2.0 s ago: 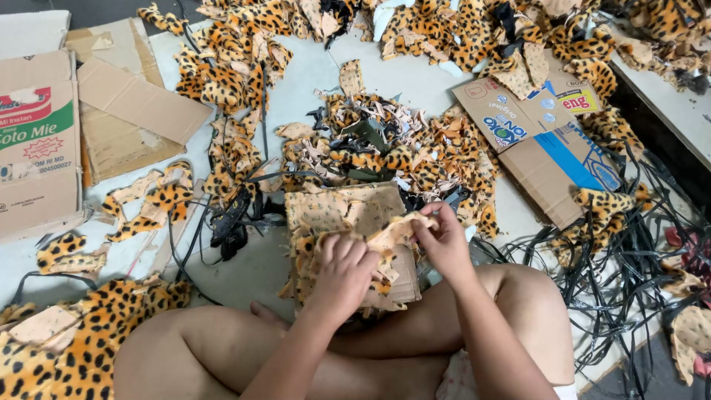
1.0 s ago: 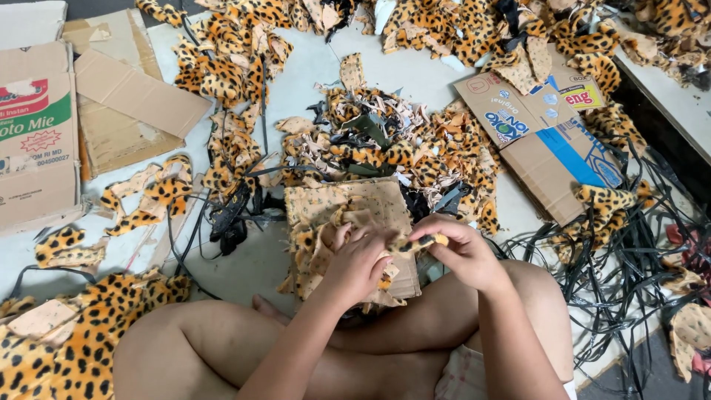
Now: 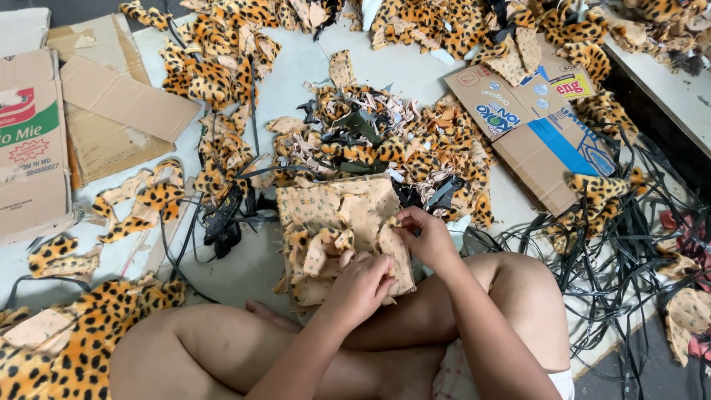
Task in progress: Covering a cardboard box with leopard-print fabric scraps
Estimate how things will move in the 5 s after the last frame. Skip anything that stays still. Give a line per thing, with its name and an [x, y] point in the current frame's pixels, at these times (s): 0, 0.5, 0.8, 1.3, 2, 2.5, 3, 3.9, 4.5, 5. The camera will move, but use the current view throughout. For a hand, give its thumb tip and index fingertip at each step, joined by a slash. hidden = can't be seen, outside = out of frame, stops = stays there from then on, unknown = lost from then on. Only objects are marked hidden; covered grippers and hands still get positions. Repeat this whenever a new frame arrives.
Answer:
crumpled leopard-print scrap: [327, 249] [341, 246] [343, 245] [346, 246] hidden hidden hidden [338, 236] stops
bunch of mixed fabric scraps: [360, 118] [360, 118] [360, 118] [360, 118] [360, 118] [360, 118] [360, 118] [373, 115] [366, 92] [379, 0]
dark green fabric strip: [363, 126] [363, 126] [363, 126] [363, 126] [363, 126] [363, 126] [363, 126] [368, 129] [366, 125] [370, 69]
left hand: [394, 284]/[390, 273] [359, 252]/[356, 243] [325, 249]/[324, 236] [334, 244]/[343, 227] [354, 252]/[347, 219] [347, 245]/[340, 214] [349, 244]/[341, 215] [361, 131]/[355, 101] [368, 103]/[359, 70] [370, 21]/outside
right hand: [393, 232]/[395, 217] [399, 229]/[402, 219] [396, 229]/[397, 221] [399, 222]/[398, 218] [367, 239]/[370, 216] [353, 242]/[355, 211] [354, 241]/[354, 210] [372, 128]/[389, 94] [365, 112]/[365, 98] [376, 18]/outside

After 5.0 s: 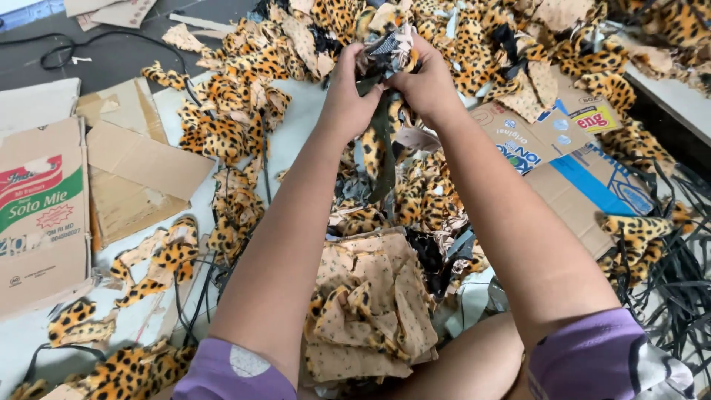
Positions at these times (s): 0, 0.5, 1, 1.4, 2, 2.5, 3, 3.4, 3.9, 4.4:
bunch of mixed fabric scraps: [387, 64] [383, 104] [393, 75] [356, 251] [361, 314] [376, 311] [375, 306] [369, 297] stops
dark green fabric strip: [381, 133] [379, 141] [372, 104] [345, 302] [350, 310] [352, 315] [326, 302] [313, 298] [331, 291] [329, 298]
pale pink fabric piece: [416, 138] [407, 158] [406, 157] [385, 342] [359, 357] [355, 349] [351, 342] stops
left hand: [378, 86]/[368, 49] [387, 151]/[364, 112] [379, 101]/[362, 44] [358, 300]/[350, 245] [316, 315]/[313, 277] [362, 324]/[354, 289] [335, 305]/[329, 289] [323, 292]/[316, 282] [346, 301]/[336, 288] [345, 299]/[323, 273]
right hand: [385, 82]/[381, 52] [388, 103]/[388, 78] [393, 41]/[408, 28] [360, 254]/[357, 194] [400, 293]/[401, 265] [395, 326]/[371, 295] [409, 282]/[397, 253] [396, 288]/[389, 242] [384, 303]/[370, 279] [396, 299]/[376, 266]

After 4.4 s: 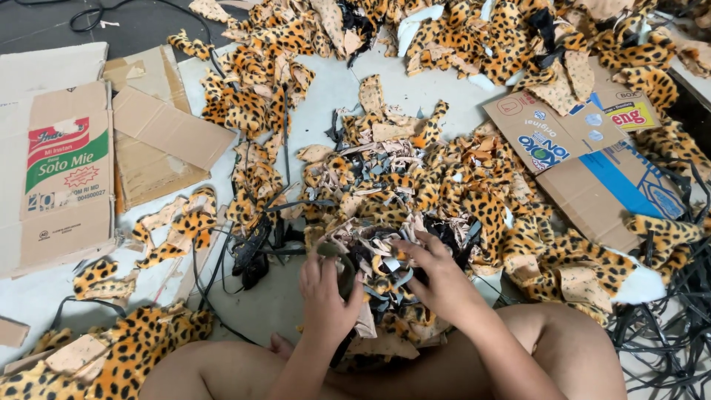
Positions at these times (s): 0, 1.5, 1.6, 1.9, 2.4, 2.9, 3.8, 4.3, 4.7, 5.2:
dark green fabric strip: [343, 272] [350, 260] [348, 262] [351, 260] [365, 317] [409, 294] [361, 263] [385, 254] [389, 250] [389, 250]
pale pink fabric piece: [364, 319] [364, 319] [364, 319] [364, 319] [364, 319] [364, 319] [365, 312] [347, 330] [356, 272] [358, 266]
left hand: [358, 276]/[339, 248] [346, 267]/[342, 266] [346, 266]/[342, 264] [350, 272]/[349, 272] [342, 306]/[367, 287] [346, 294]/[351, 282] [374, 314]/[346, 341] [348, 345]/[316, 365] [360, 290]/[347, 283] [384, 295]/[377, 287]
right hand: [410, 279]/[392, 245] [391, 272]/[383, 258] [394, 267]/[388, 251] [374, 288]/[375, 252] [399, 324]/[396, 330] [461, 267]/[456, 264] [375, 290]/[373, 276] [370, 288]/[362, 271] [381, 288]/[369, 273] [382, 281]/[378, 277]

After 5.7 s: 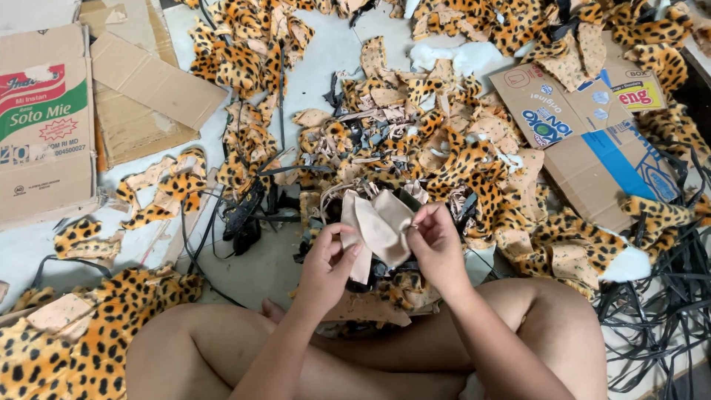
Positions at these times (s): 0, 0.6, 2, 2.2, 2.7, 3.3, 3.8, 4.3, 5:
pale pink fabric piece: [377, 228] [357, 253] [354, 283] [348, 292] [346, 309] [375, 292] [379, 290] [372, 303] [372, 303]
left hand: [353, 247]/[351, 234] [359, 246]/[359, 244] [343, 242]/[346, 236] [346, 248]/[347, 247] [352, 254]/[343, 230] [343, 252]/[342, 237] [362, 260]/[361, 237] [371, 276]/[360, 221] [372, 275]/[353, 220]
right hand: [412, 233]/[413, 226] [360, 279]/[361, 253] [362, 285]/[342, 276] [361, 291]/[343, 286] [367, 302]/[342, 304] [388, 272]/[373, 267] [375, 267]/[376, 221] [375, 296]/[377, 224] [370, 291]/[366, 217]

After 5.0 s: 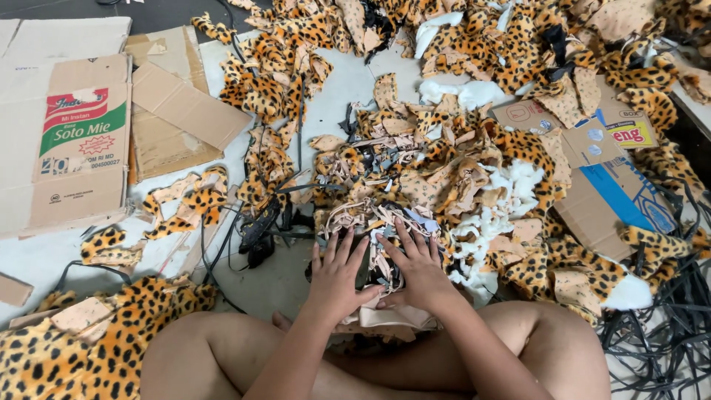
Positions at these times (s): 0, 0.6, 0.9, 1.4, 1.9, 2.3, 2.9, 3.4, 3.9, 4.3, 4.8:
narrow leopard-print scrap: hidden hidden hidden [338, 205] [352, 187] [353, 173] [379, 256] [375, 257] [384, 254] stops
left hand: [382, 292]/[366, 239] [385, 292]/[373, 239] [386, 275]/[369, 228] [369, 249]/[357, 220] [364, 193]/[351, 193] [340, 180]/[340, 179] [357, 242]/[354, 224] [360, 291]/[354, 260] [355, 283]/[357, 253] [381, 290]/[383, 257] [386, 297]/[375, 249]
right hand: [380, 307]/[378, 237] [379, 309]/[378, 239] [379, 309]/[383, 241] [375, 275]/[382, 235] [374, 272]/[384, 233] [375, 274]/[384, 233] [384, 278]/[387, 235] [372, 294]/[369, 253] [376, 300]/[382, 259] [387, 301]/[382, 249] [375, 284]/[381, 234]

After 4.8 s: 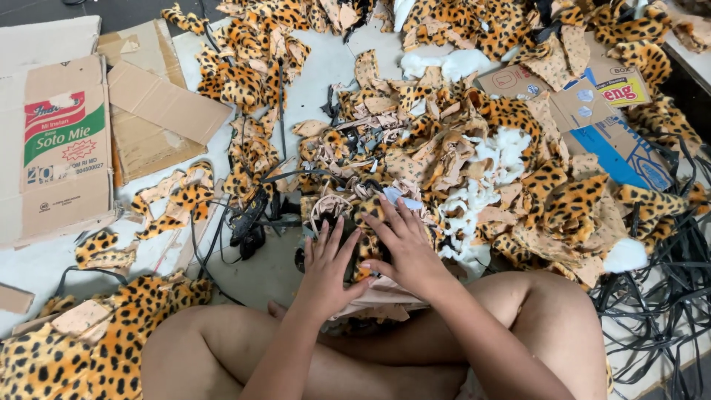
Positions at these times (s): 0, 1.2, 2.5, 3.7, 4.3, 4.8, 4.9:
left hand: [373, 278]/[360, 231] [380, 280]/[354, 229] [378, 282]/[356, 226] [241, 230]/[243, 224] [345, 235]/[334, 216] [357, 250]/[353, 221] [362, 256]/[353, 220]
right hand: [360, 265]/[363, 215] [356, 255]/[376, 240] [357, 251]/[359, 219] [346, 277]/[345, 242] [345, 274]/[354, 224] [354, 275]/[360, 218] [353, 280]/[361, 219]

